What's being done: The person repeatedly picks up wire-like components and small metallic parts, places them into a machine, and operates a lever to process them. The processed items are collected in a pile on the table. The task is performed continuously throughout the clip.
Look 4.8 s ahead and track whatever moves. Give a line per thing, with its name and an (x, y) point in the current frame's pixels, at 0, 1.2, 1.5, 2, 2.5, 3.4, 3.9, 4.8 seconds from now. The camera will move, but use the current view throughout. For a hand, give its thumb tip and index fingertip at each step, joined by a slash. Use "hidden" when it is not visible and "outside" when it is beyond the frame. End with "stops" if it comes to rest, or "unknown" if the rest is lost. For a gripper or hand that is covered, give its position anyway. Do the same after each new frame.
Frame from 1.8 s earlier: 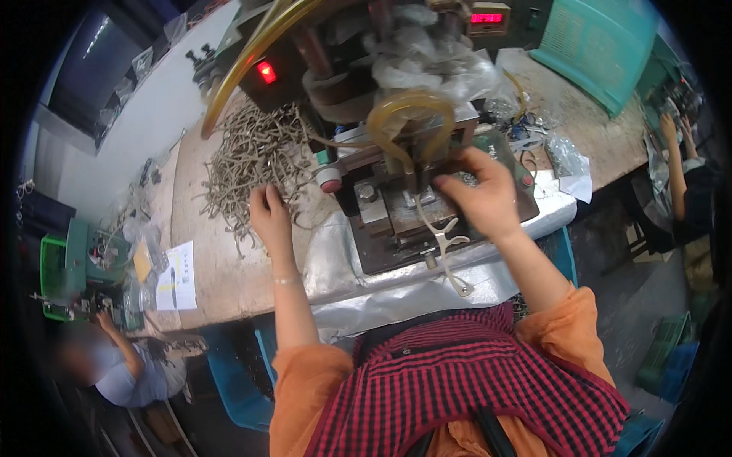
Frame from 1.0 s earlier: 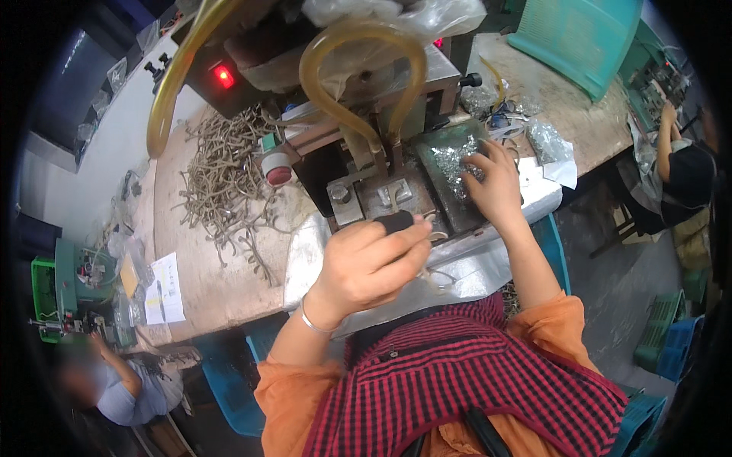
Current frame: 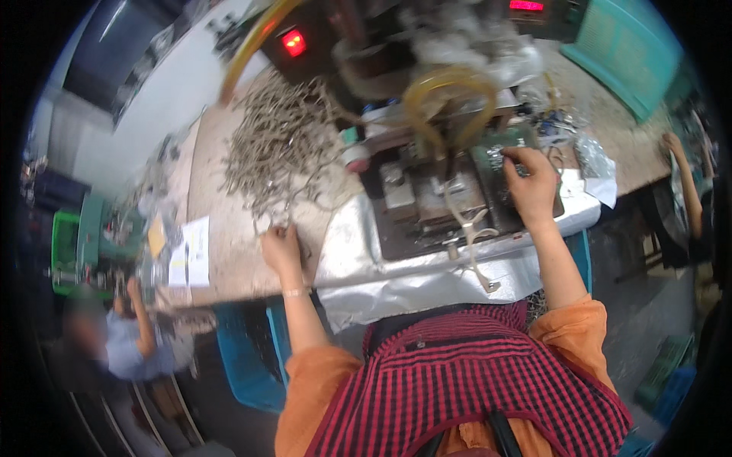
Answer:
beige eyeglass frame piece: (281, 226) (451, 229) (472, 231) (477, 232) (477, 232) hidden hidden hidden
beige eyeglass frame piece: hidden hidden hidden hidden hidden (437, 231) (467, 234) (459, 234)
left hand: (293, 228)/(285, 232) (430, 241)/(436, 239) (459, 250)/(468, 249) (287, 220)/(282, 218) (289, 200)/(286, 200) (422, 235)/(429, 244) (459, 243)/(475, 243) (165, 231)/(150, 217)
right hand: (509, 162)/(508, 155) (489, 177)/(485, 151) (513, 179)/(514, 171) (531, 165)/(528, 156) (543, 189)/(542, 180) (482, 184)/(478, 154) (516, 178)/(519, 174) (522, 183)/(523, 174)

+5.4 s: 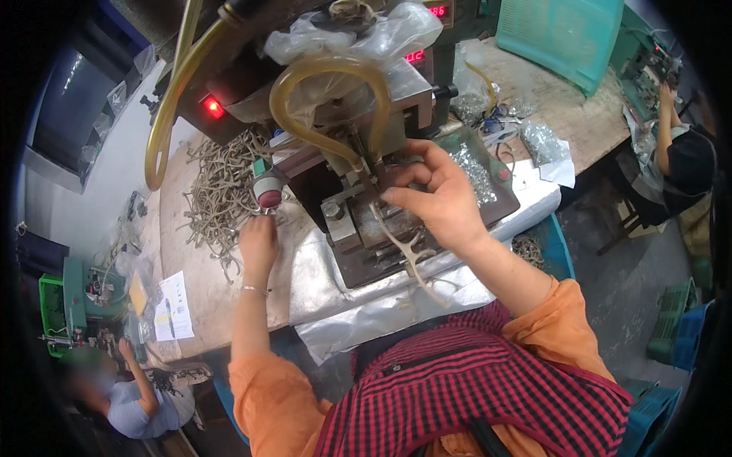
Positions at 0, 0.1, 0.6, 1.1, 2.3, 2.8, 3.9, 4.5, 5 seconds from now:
beige eyeglass frame piece: hidden (250, 222) (252, 205) (418, 244) (414, 252) (414, 252) hidden hidden hidden
beige eyeglass frame piece: hidden hidden hidden hidden hidden (273, 247) (293, 257) (255, 215) (388, 298)
left hand: (270, 226)/(271, 224) (253, 220)/(253, 223) (239, 207)/(234, 201) (414, 268)/(412, 268) (248, 255)/(242, 261) (256, 226)/(264, 228) (300, 241)/(306, 217) (257, 204)/(254, 174) (389, 290)/(412, 294)
right hand: (390, 196)/(394, 151) (387, 198)/(393, 152) (386, 204)/(394, 152) (458, 181)/(456, 166) (482, 185)/(480, 177) (399, 193)/(400, 167) (469, 175)/(468, 168) (386, 203)/(393, 156) (361, 188)/(390, 171)

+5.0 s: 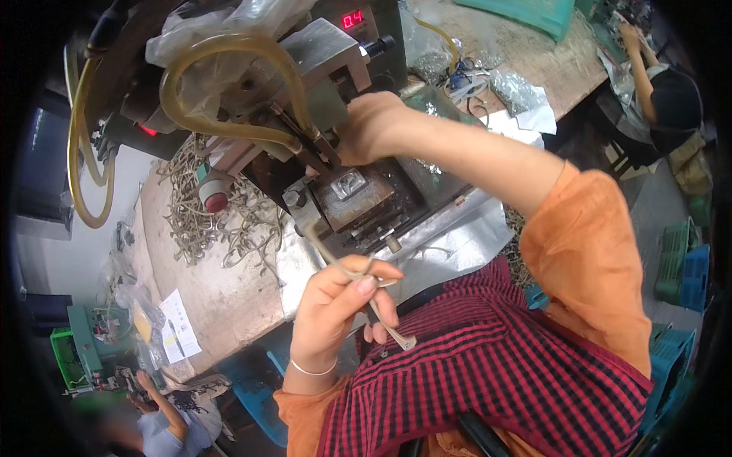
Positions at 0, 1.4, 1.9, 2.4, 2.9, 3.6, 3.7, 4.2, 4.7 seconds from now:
beige eyeglass frame piece: (361, 281) (371, 233) (371, 233) (371, 233) hidden hidden hidden hidden hidden
beige eyeglass frame piece: hidden hidden hidden hidden hidden (265, 253) (298, 266) (385, 220) (383, 226)
left hand: (364, 271)/(392, 272) (308, 256)/(304, 252) (323, 248)/(321, 247) (229, 242)/(213, 237) (366, 224)/(365, 200) (269, 266)/(265, 266) (307, 269)/(300, 268) (387, 240)/(394, 230) (220, 254)/(216, 248)
right hand: (325, 168)/(354, 144) (452, 125)/(447, 114) (450, 148)/(447, 138) (353, 172)/(350, 124) (454, 125)/(436, 123) (470, 165)/(472, 150) (453, 156)/(456, 143) (418, 147)/(411, 134) (428, 133)/(427, 127)

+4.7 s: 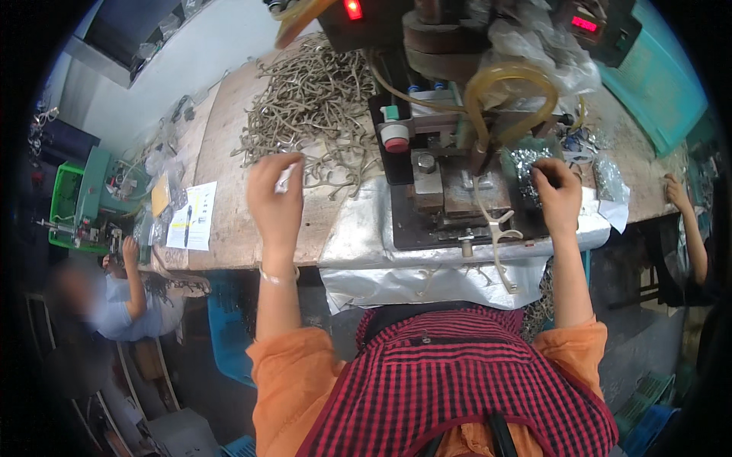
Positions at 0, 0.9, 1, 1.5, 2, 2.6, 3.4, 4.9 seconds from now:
beige eyeglass frame piece: hidden (344, 170) (369, 165) (505, 224) (495, 229) (495, 229) hidden hidden
beige eyeglass frame piece: hidden hidden hidden hidden hidden hidden (382, 128) (497, 230)
left hand: (299, 170)/(299, 163) (334, 166)/(326, 158) (342, 154)/(329, 143) (484, 240)/(496, 238) (427, 246)/(430, 234) (313, 157)/(309, 154) (367, 134)/(351, 113) (435, 249)/(443, 240)
right hand: (537, 173)/(538, 167) (486, 170)/(497, 139) (484, 172)/(496, 134) (536, 185)/(542, 173) (545, 179)/(551, 168) (560, 201)/(560, 191) (478, 171)/(491, 140) (548, 167)/(549, 157)

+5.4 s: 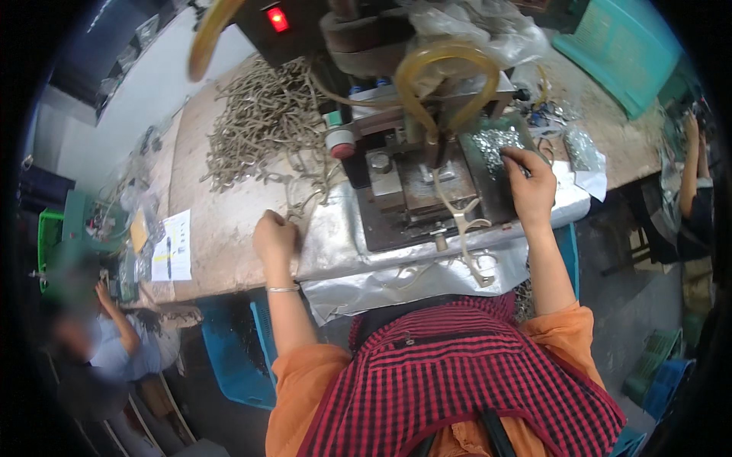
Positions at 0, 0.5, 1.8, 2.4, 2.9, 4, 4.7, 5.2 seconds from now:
beige eyeglass frame piece: hidden hidden hidden hidden (232, 196) (462, 223) stops
left hand: (283, 221)/(278, 219) (258, 186)/(253, 167) (430, 243)/(458, 242) (260, 184)/(256, 173) (233, 186)/(240, 179) (419, 246)/(439, 259) (300, 175)/(299, 177) (268, 175)/(277, 165)
right hand: (510, 158)/(508, 149) (447, 159)/(453, 126) (516, 159)/(515, 151) (531, 180)/(534, 173) (445, 161)/(456, 118) (512, 155)/(515, 147) (528, 184)/(529, 175) (443, 156)/(455, 111)

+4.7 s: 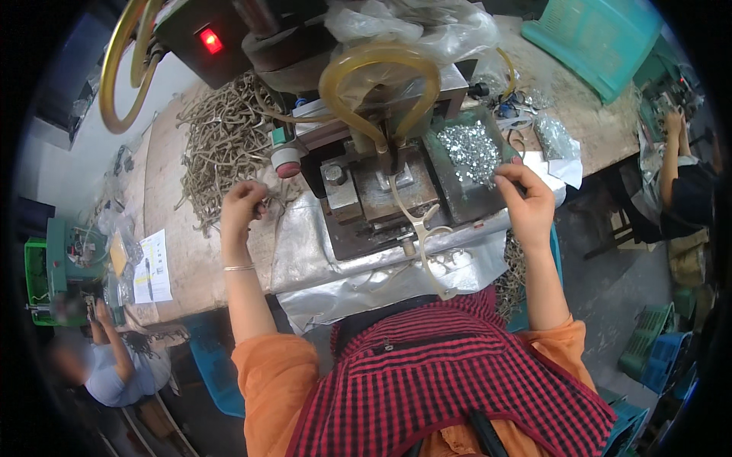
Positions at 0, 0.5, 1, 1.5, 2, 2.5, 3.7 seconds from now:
beige eyeglass frame piece: (258, 203) (235, 213) (412, 223) (423, 231) (417, 227) (417, 227) hidden
beige eyeglass frame piece: hidden hidden hidden hidden hidden (241, 174) (433, 226)
left hand: (265, 189)/(265, 191) (222, 202)/(230, 190) (402, 238)/(397, 236) (418, 251)/(422, 245) (257, 192)/(253, 188) (248, 170)/(249, 175) (419, 206)/(454, 220)
right hand: (495, 180)/(495, 170) (398, 162)/(408, 113) (457, 163)/(456, 139) (466, 151)/(472, 147) (466, 143)/(466, 136) (443, 162)/(442, 144) (483, 148)/(482, 141)

